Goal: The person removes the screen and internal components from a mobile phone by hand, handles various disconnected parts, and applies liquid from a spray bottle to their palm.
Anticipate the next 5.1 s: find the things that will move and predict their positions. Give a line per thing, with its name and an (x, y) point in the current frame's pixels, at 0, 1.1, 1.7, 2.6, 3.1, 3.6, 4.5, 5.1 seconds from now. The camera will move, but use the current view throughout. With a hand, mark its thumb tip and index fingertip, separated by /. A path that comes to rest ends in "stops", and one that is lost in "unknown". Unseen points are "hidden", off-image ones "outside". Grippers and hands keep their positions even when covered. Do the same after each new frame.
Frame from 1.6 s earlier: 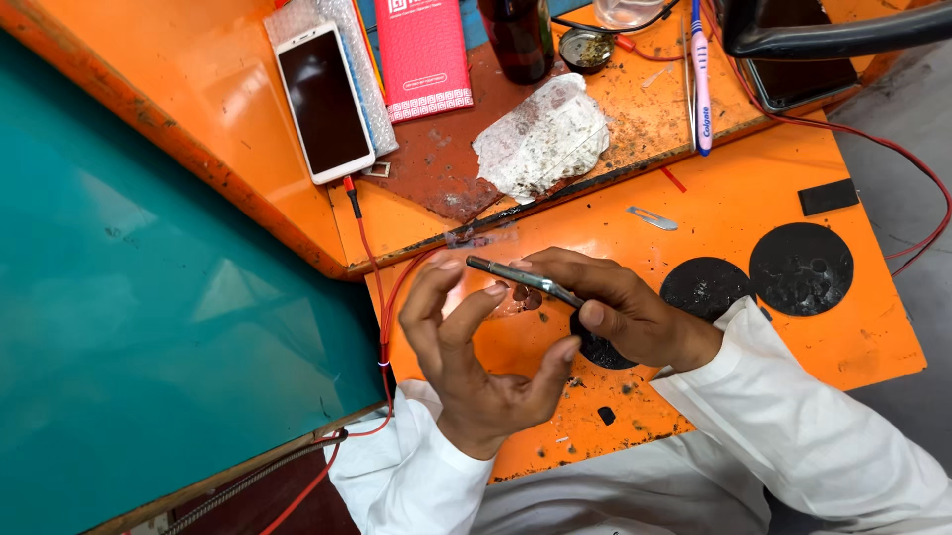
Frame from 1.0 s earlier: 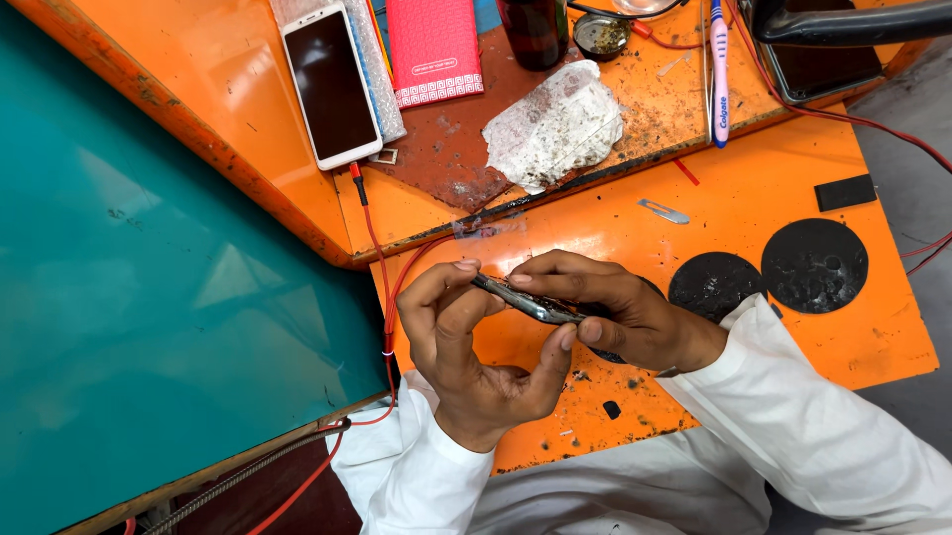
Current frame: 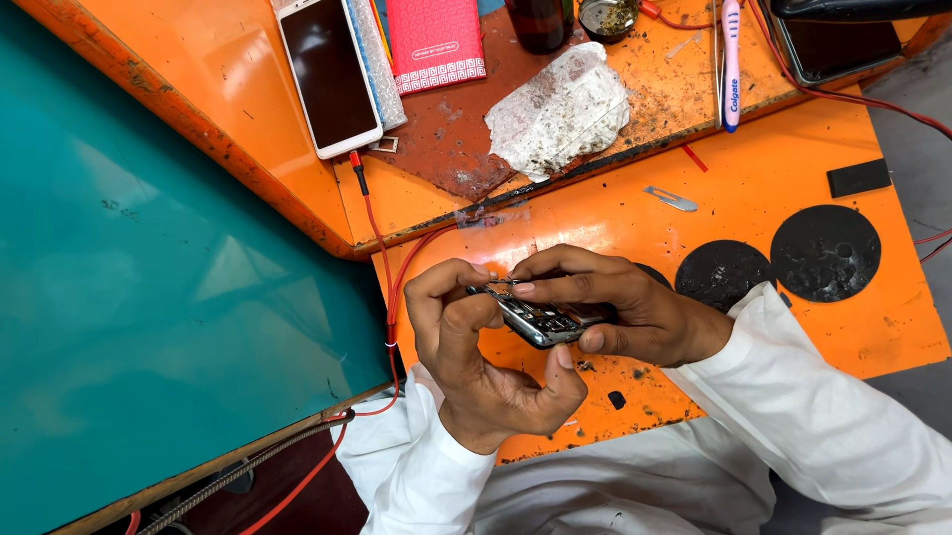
phone body with silver frame and exposed internals: (547, 317) (539, 291) (536, 284) (537, 290) (536, 290) (536, 288) (547, 213) (558, 276)
black phone screen with copper backing: hidden hidden hidden hidden hidden hidden (538, 216) (540, 277)
left hand: (558, 341)/(499, 311) (532, 312)/(448, 262) (528, 297)/(443, 252) (522, 309)/(449, 261) (521, 306)/(448, 262) (536, 308)/(462, 256) (563, 210)/(501, 170) (538, 292)/(492, 207)
right hand: (586, 345)/(523, 296) (561, 329)/(518, 268) (559, 319)/(520, 259) (559, 328)/(522, 263) (556, 333)/(522, 263) (569, 330)/(535, 256) (597, 248)/(551, 221) (573, 358)/(542, 226)

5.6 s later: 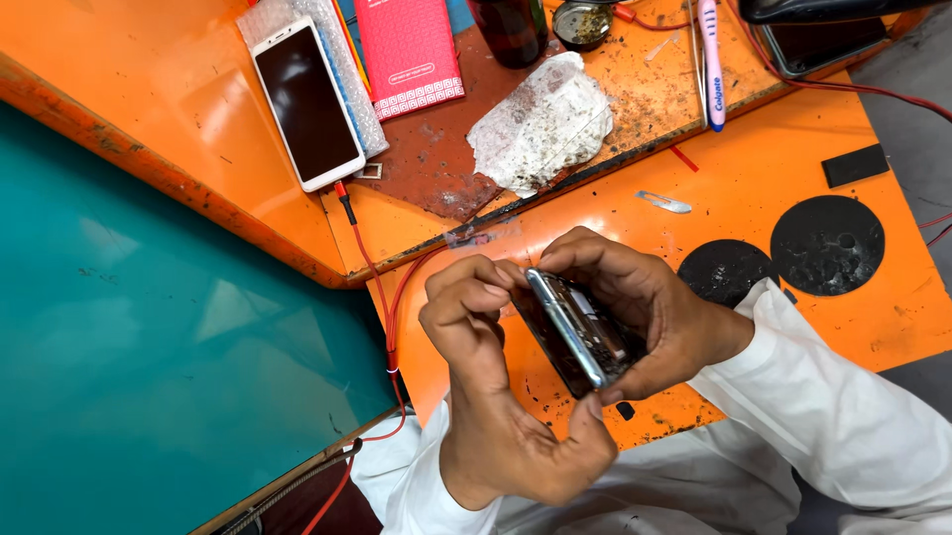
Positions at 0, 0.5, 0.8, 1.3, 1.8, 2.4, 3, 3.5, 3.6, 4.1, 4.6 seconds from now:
phone body with silver frame and exposed internals: (586, 327) (590, 335) (593, 334) (588, 326) (587, 322) (567, 305) (586, 278) (579, 261) (579, 261) (593, 249) (621, 245)
black phone screen with copper backing: (556, 342) (572, 353) (574, 353) (568, 345) (560, 345) (552, 312) (575, 277) (563, 262) (549, 257) (540, 259) (530, 273)
left hand: (578, 395)/(493, 302) (592, 410)/(504, 326) (603, 405)/(507, 322) (615, 384)/(504, 309) (589, 369)/(512, 295) (545, 306)/(512, 286) (590, 303)/(502, 218) (592, 308)/(539, 215) (592, 310)/(539, 216) (573, 310)/(528, 206) (560, 327)/(510, 209)
right hand: (605, 403)/(539, 267) (630, 401)/(542, 283) (633, 395)/(544, 290) (634, 390)/(537, 290) (614, 393)/(535, 288) (590, 345)/(517, 266) (589, 306)/(541, 229) (587, 285)/(543, 215) (586, 288)/(543, 217) (606, 279)/(567, 190) (629, 295)/(604, 180)

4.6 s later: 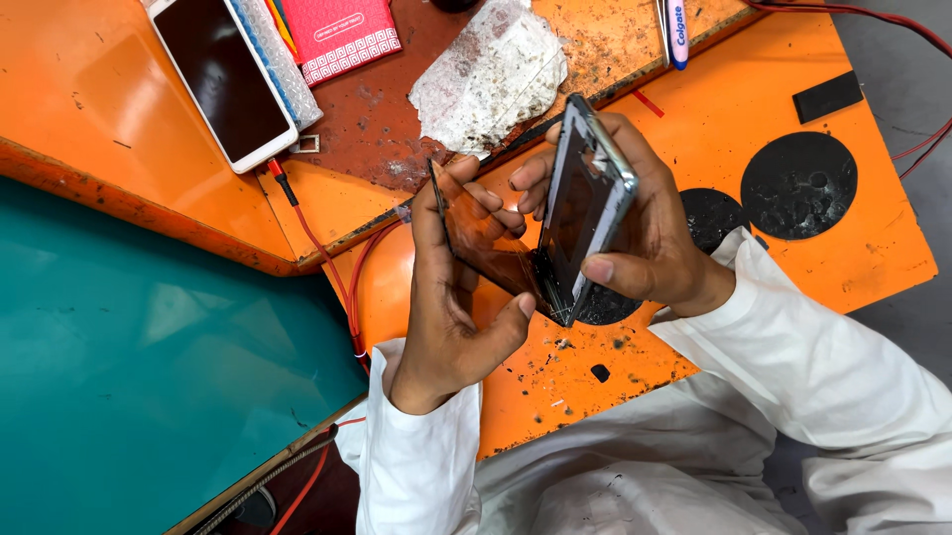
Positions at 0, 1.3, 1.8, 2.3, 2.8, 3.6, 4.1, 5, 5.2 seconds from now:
phone body with silver frame and exposed internals: (583, 208) (709, 194) (698, 195) (690, 198) (696, 192) (678, 212) (682, 206) (708, 186) (741, 176)
black phone screen with copper backing: (488, 245) (377, 295) (408, 295) (399, 298) (413, 305) (497, 317) (465, 325) (390, 300) (391, 298)
left hand: (524, 300)/(460, 175) (351, 373)/(322, 176) (372, 378)/(381, 171) (367, 381)/(371, 176) (383, 386)/(392, 169) (459, 387)/(481, 315) (438, 408)/(503, 215) (347, 383)/(378, 164) (360, 367)/(395, 165)
right hand: (592, 264)/(563, 134) (777, 214)/(658, 84) (810, 158)/(623, 100) (800, 161)/(612, 117) (790, 154)/(605, 125) (782, 155)/(576, 174) (778, 146)/(576, 177) (813, 117)/(602, 168) (800, 119)/(641, 192)

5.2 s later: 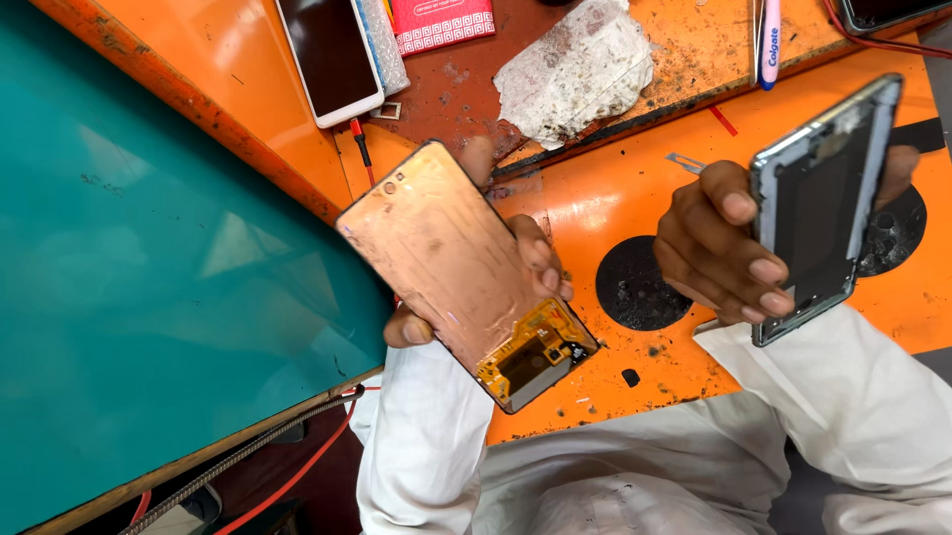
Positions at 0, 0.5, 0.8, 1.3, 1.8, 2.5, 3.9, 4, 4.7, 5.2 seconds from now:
phone body with silver frame and exposed internals: (818, 211) (801, 209) (777, 209) (682, 284) (628, 303) (625, 265) stops
black phone screen with copper backing: (463, 275) (452, 264) (455, 258) (461, 212) (486, 203) (492, 224) (593, 282) (586, 279) (570, 257) (569, 267)
left hand: (426, 336)/(483, 150) (407, 335)/(460, 136) (406, 327)/(468, 134) (406, 246)/(493, 142) (426, 214)/(518, 138) (439, 224)/(540, 155) (534, 326)/(496, 289) (510, 297)/(483, 270) (467, 286)/(433, 252) (498, 301)/(477, 276)
right hand: (901, 158)/(733, 206) (839, 203)/(724, 223) (909, 164)/(702, 213) (667, 314)/(623, 219) (674, 377)/(573, 359) (607, 384)/(590, 358) (633, 296)/(627, 281) (627, 294)/(620, 278) (616, 272)/(604, 257) (615, 283)/(607, 269)

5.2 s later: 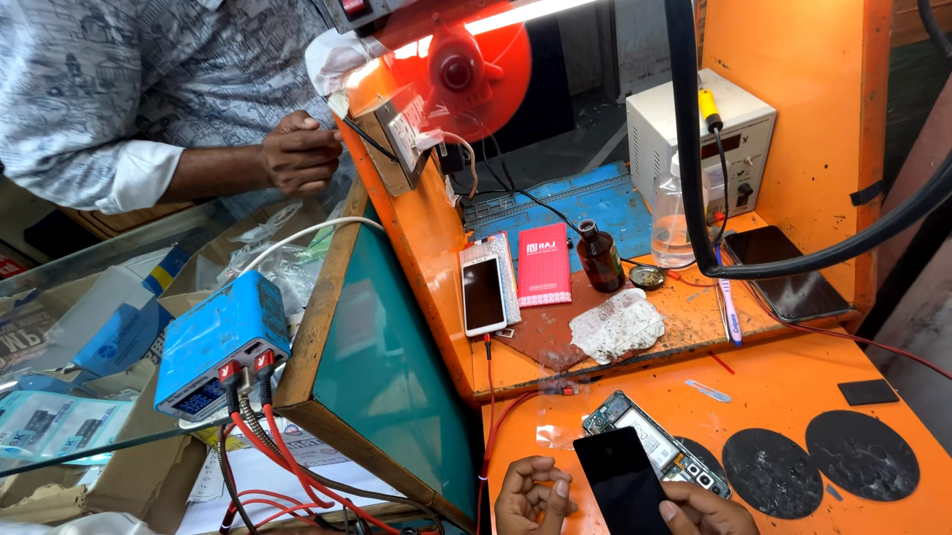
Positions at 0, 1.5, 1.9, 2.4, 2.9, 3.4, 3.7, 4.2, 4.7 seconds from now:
black phone screen with copper backing: (625, 487) (621, 507) (621, 516) (624, 516) (624, 513) (616, 506) (610, 509) (600, 519) (617, 529)
left hand: (564, 480)/(548, 461) (551, 498)/(543, 458) (589, 515)/(588, 497) (570, 502)/(583, 495) (585, 509)/(592, 504) (582, 514)/(589, 499) (582, 513)/(588, 489) (589, 507)/(597, 484) (591, 521)/(601, 496)
right hand: (668, 507)/(659, 494) (658, 521)/(657, 508) (653, 526)/(645, 501) (658, 519)/(640, 491) (656, 515)/(640, 467) outside/(629, 460) outside/(623, 461) (631, 524)/(628, 482) outside/(627, 489)

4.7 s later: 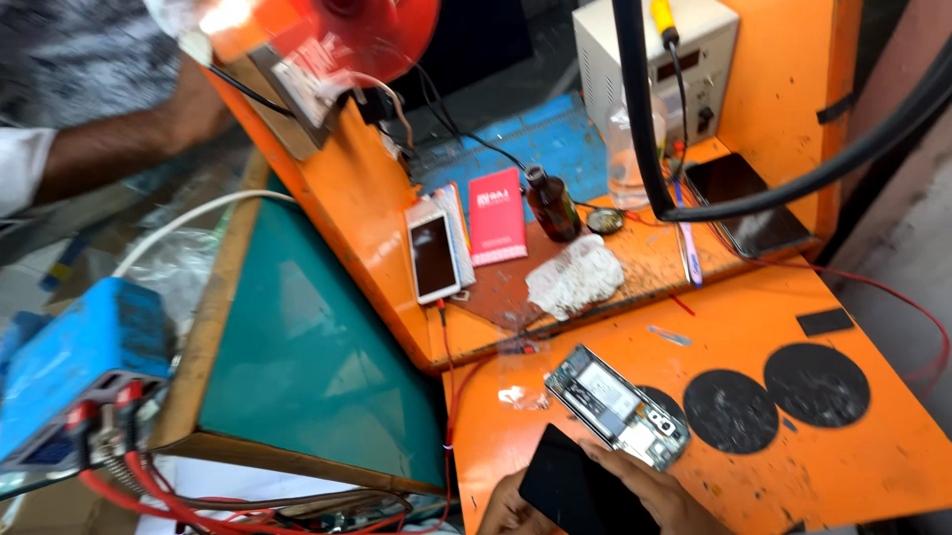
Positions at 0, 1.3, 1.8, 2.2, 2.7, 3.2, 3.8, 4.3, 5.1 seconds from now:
black phone screen with copper backing: (585, 490) (618, 481) (664, 447) (654, 402) (529, 424) (565, 441) (570, 451) (549, 422) (547, 490)
brown glass bottle: (552, 205) (552, 205) (552, 205) (552, 205) (552, 205) (452, 223) (169, 186) hidden hidden
left hand: (558, 487)/(568, 457) (568, 506)/(569, 511) (514, 528)/(508, 525) (461, 517)/(450, 486) (530, 425)/(537, 416) (570, 446)/(564, 416) (582, 445)/(582, 431) outside (549, 499)/(552, 472)
right hand: (615, 528)/(595, 447) outside/(603, 462) (703, 500)/(648, 420) (661, 460)/(653, 396) (551, 313)/(580, 242) (424, 258)/(434, 184) (225, 251)/(201, 152) outside/(402, 458) outside

